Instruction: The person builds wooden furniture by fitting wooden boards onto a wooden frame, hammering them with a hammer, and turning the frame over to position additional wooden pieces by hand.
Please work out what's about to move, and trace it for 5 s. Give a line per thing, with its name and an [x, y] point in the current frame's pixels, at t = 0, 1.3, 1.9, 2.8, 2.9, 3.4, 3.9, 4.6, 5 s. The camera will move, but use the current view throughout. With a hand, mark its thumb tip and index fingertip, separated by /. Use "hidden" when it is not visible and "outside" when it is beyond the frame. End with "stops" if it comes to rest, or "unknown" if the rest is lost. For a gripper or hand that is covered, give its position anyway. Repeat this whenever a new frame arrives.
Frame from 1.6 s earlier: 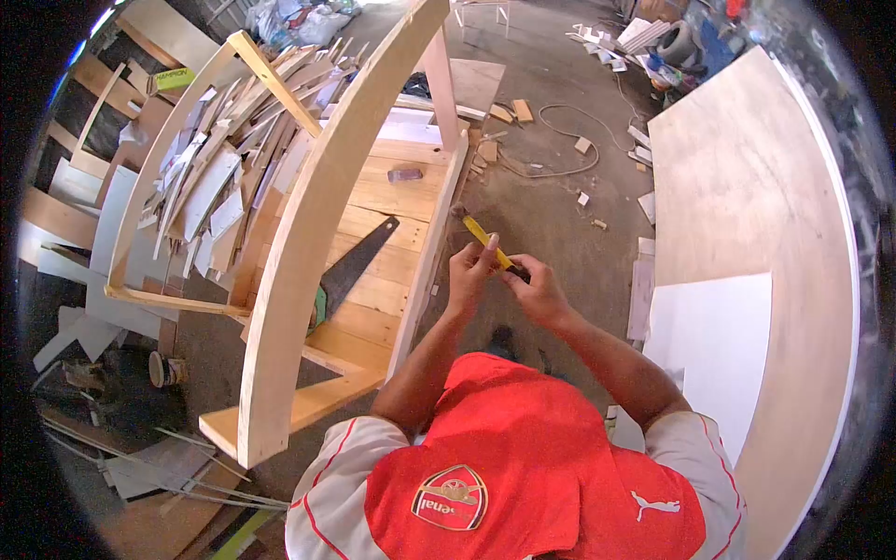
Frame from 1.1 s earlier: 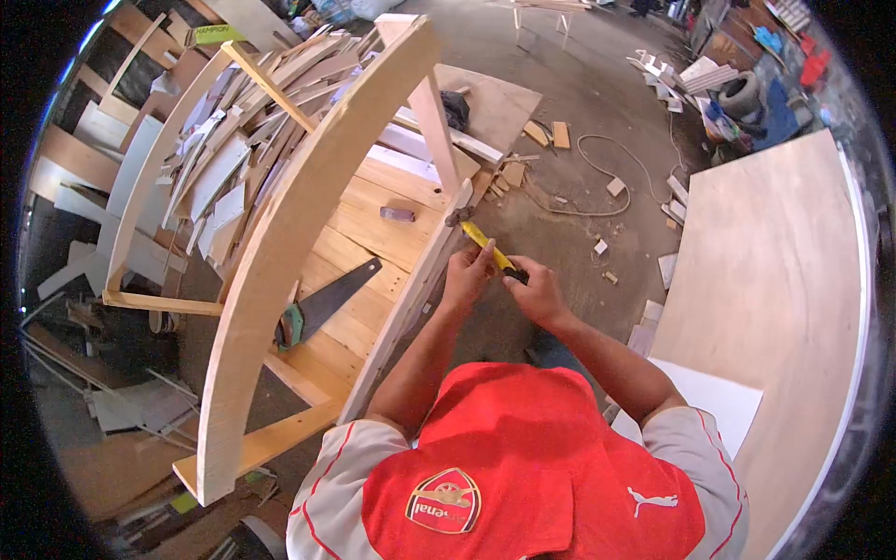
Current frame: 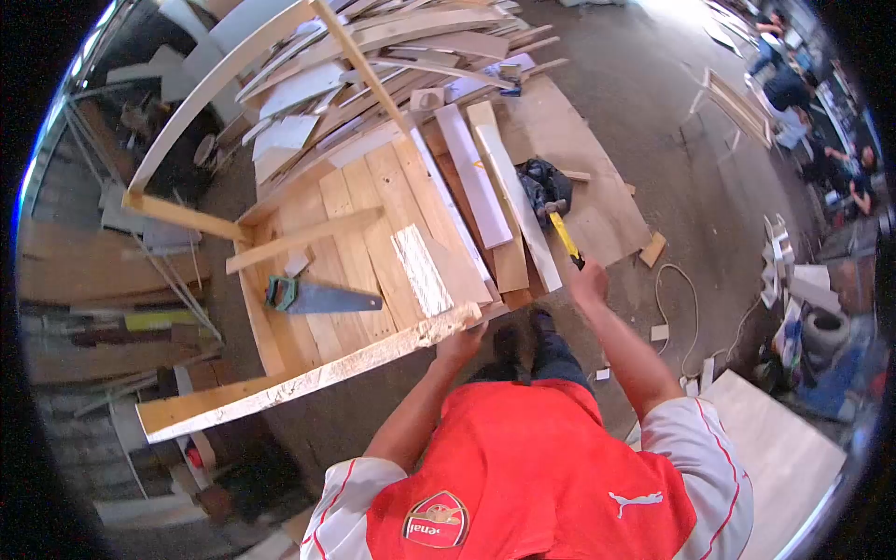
yellow-handled hammer: [564, 235] [542, 205] [531, 209] [516, 214] stops
green-handled hand saw: [319, 297] [319, 297] [319, 297] [319, 297] [319, 297] [304, 303] [297, 239] [313, 256] [336, 252]
long tapered wooden strip: [305, 239] [305, 239] [305, 239] [305, 239] [305, 239] [305, 239] [288, 244] [298, 267] [315, 257]
small pale wood block: [297, 263] [297, 263] [297, 263] [297, 263] [297, 263] [297, 263] [297, 263] [297, 285] [303, 271]
small dark sanding block: [421, 276] [421, 276] [421, 276] [401, 275] [369, 286] [325, 299] [316, 234] [336, 255] [366, 263]
left hand: [486, 326]/[477, 309] [419, 348]/[394, 356] [365, 367]/[349, 376] [331, 341]/[325, 337] [323, 336]/[319, 337] [313, 327]/[319, 328] [303, 326]/[312, 329] [304, 292]/[289, 283] [306, 282]/[287, 274]
right hand: [573, 264]/[580, 252] [542, 248]/[541, 227] [509, 281]/[507, 275] [391, 285]/[394, 270] [364, 295]/[364, 278] [323, 308]/[330, 294] [313, 243]/[324, 232] [333, 265]/[347, 257] [358, 275]/[378, 269]

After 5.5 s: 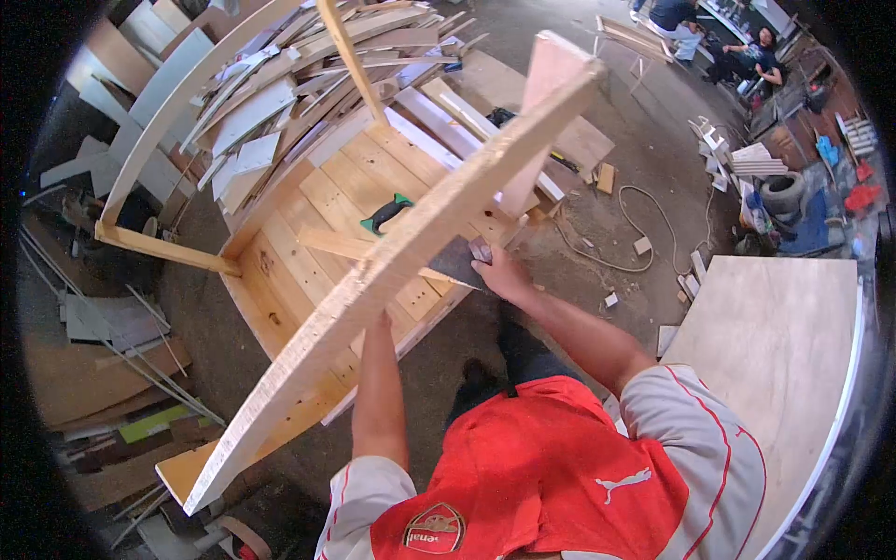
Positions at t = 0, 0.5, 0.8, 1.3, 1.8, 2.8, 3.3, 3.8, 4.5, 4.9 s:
green-handled hand saw: [441, 252] [557, 263] [635, 244] [620, 142] [544, 107] [530, 84] [511, 87] stops
long tapered wooden strip: [378, 256] [514, 281] [601, 259] [577, 137] [508, 96] [526, 107] stops
small pale wood block: [385, 286] [494, 298] [588, 274] [576, 156] [513, 120] [513, 107] stops
small dark sanding block: [480, 251] [616, 259] [681, 245] [659, 155] [574, 110] [555, 79] [553, 73] hidden hidden hidden
narrow white wooden strip: [483, 126] [483, 126] [483, 126] [483, 126] [483, 126] [500, 119] [499, 110] stops
wide pale wooden plank: [459, 112] [459, 112] [459, 112] [459, 112] [459, 112] [459, 112] [459, 112] [470, 109] [516, 111] [509, 93]
left hand: [365, 273]/[369, 274] [499, 296]/[500, 284] [600, 268]/[597, 259] [579, 147]/[587, 151] [523, 107]/[512, 113] [493, 95]/[486, 104] [506, 124]/[489, 121] [498, 164]/[477, 161] [515, 112]/[517, 117] [540, 131]/[534, 137]
right hand: [473, 264]/[489, 253] [612, 275]/[617, 265] [679, 256]/[679, 248] [656, 162]/[657, 162] [568, 116]/[574, 120] [552, 86]/[556, 86] [521, 90]/[520, 85] [490, 140]/[497, 136] [530, 118]/[522, 121] [537, 114]/[533, 91]

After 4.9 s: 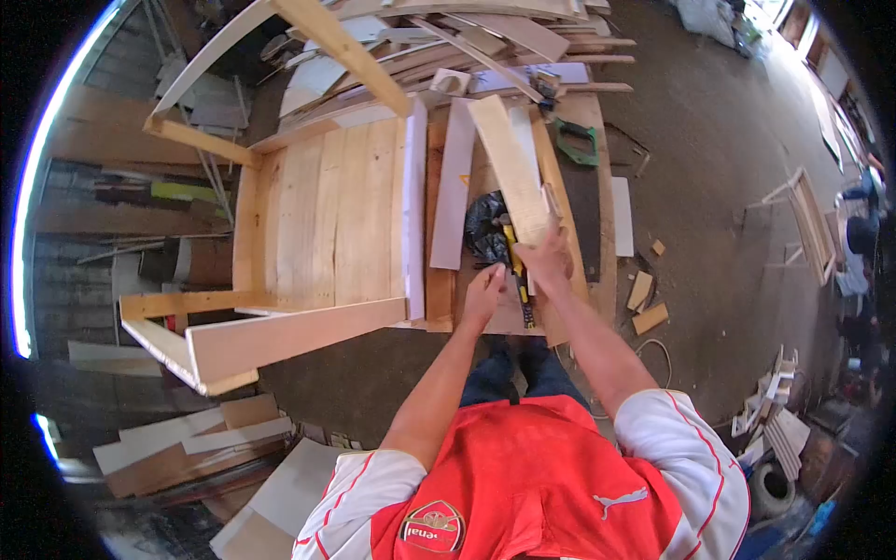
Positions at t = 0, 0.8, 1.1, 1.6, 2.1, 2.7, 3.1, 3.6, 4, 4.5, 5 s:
wooden chair frame with curved rails: [329, 217] [329, 217] [329, 217] [329, 217] [315, 225] [297, 231] [284, 236] [283, 246] [288, 239] [258, 231] [283, 235]
wide pale wooden plank: [521, 196] [479, 229] [482, 222] [451, 198] [457, 224] stops
left hand: [499, 271]/[502, 266] [350, 344]/[360, 346] [308, 353]/[317, 356] [260, 309]/[271, 311] [245, 292]/[255, 295] [246, 288]/[249, 290] [308, 328]/[303, 322] [298, 332]/[303, 324] [307, 345]/[312, 339] [326, 238]/[328, 250] [233, 283]/[229, 296]
right hand: [524, 247]/[555, 215] [468, 257]/[507, 236] [471, 247]/[501, 229] [457, 253]/[476, 242] [402, 302]/[422, 296] [364, 344]/[380, 336] [348, 355]/[356, 345] [332, 372]/[331, 346] [343, 292]/[347, 279] [286, 213]/[293, 198] [261, 168]/[269, 158]

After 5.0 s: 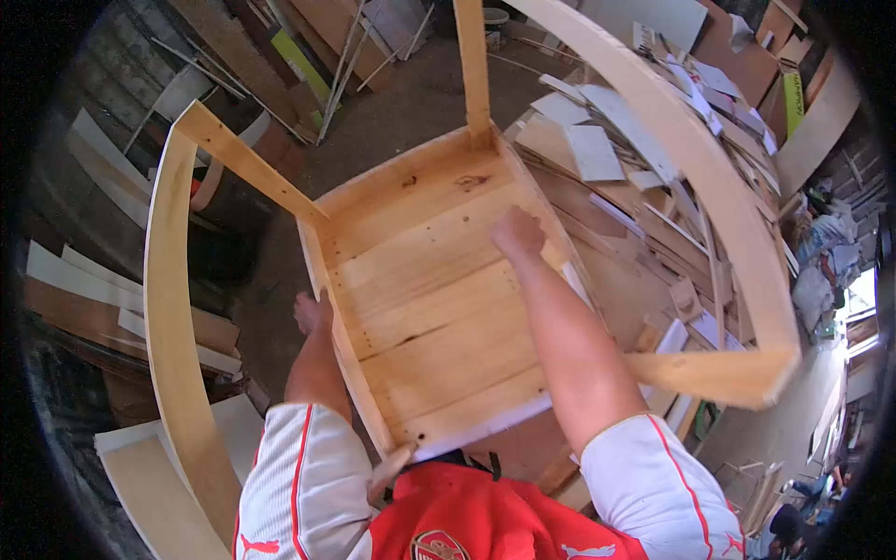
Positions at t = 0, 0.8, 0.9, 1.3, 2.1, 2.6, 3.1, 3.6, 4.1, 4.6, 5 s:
wooden chair frame with curved rails: [434, 294] [442, 271] [440, 269] [447, 250] [461, 222] [502, 240] [524, 209] [517, 193] [526, 194] [515, 176] [510, 180]
left hand: [326, 290]/[305, 295] [323, 268]/[315, 272] [320, 268]/[312, 273] [311, 242]/[296, 244] [288, 178]/[267, 183] [273, 156]/[249, 162] [316, 66]/[285, 74] [311, 35]/[280, 40] [312, 29]/[281, 37] [265, 22]/[237, 37] [235, 35]/[209, 55]
right hand: [499, 226]/[512, 217] [526, 185]/[535, 179] [530, 185]/[538, 176] [553, 173]/[563, 147] [641, 156]/[668, 122] [734, 211]/[776, 193] [766, 247]/[809, 245] [780, 285]/[832, 306] [780, 307]/[829, 333] [802, 328]/[850, 371] [794, 372]/[836, 418]

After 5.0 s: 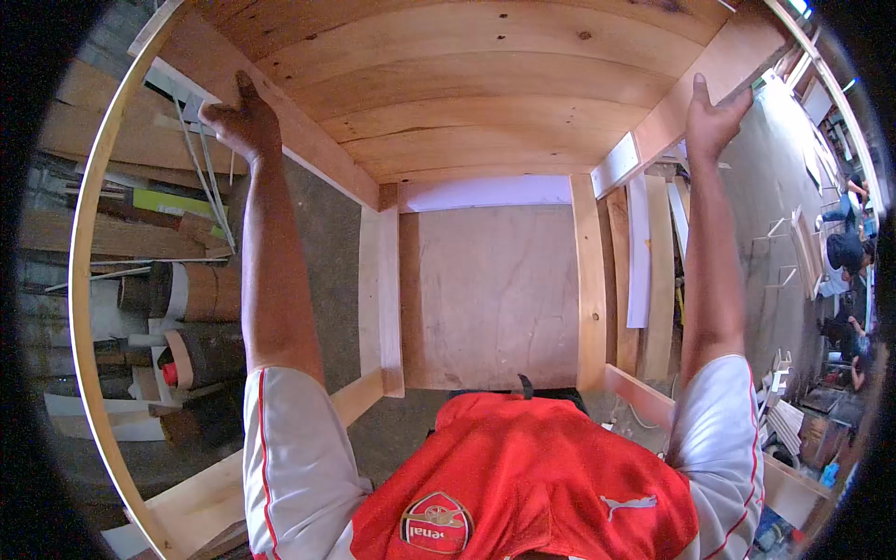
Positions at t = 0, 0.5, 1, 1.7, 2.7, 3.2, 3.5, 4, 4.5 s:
wooden chair frame with curved rails: [476, 91] [486, 90] [501, 106] [475, 110] stops
wide pale wooden plank: [661, 277] [661, 277] [661, 277] [661, 277] [679, 282] [683, 394] [651, 454] [566, 457] [516, 420]
left hand: [246, 71]/[217, 102] [272, 64]/[233, 96] [385, 164]/[349, 170] [602, 354]/[599, 343] [621, 387]/[613, 383] [642, 417]/[636, 412] [639, 442]/[632, 432] [524, 440]/[522, 431] [456, 421]/[456, 411]
right hand: [697, 74]/[745, 83] [708, 86]/[757, 99] [667, 139]/[705, 140] [612, 351]/[627, 331] [664, 344]/[686, 327] [663, 457]/[684, 439] [636, 510]/[658, 493] [622, 487]/[634, 469] [585, 471]/[601, 468]

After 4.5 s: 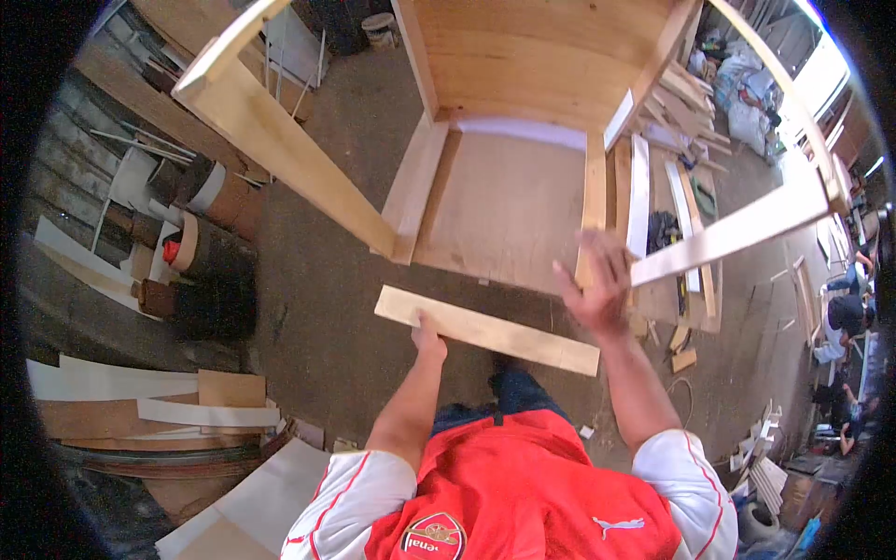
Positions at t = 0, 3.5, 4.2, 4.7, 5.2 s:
wooden chair frame with curved rails: [532, 63] hidden [491, 50] stops
wide pale wooden plank: [486, 330] [478, 264] [509, 277] [529, 281] [522, 278]

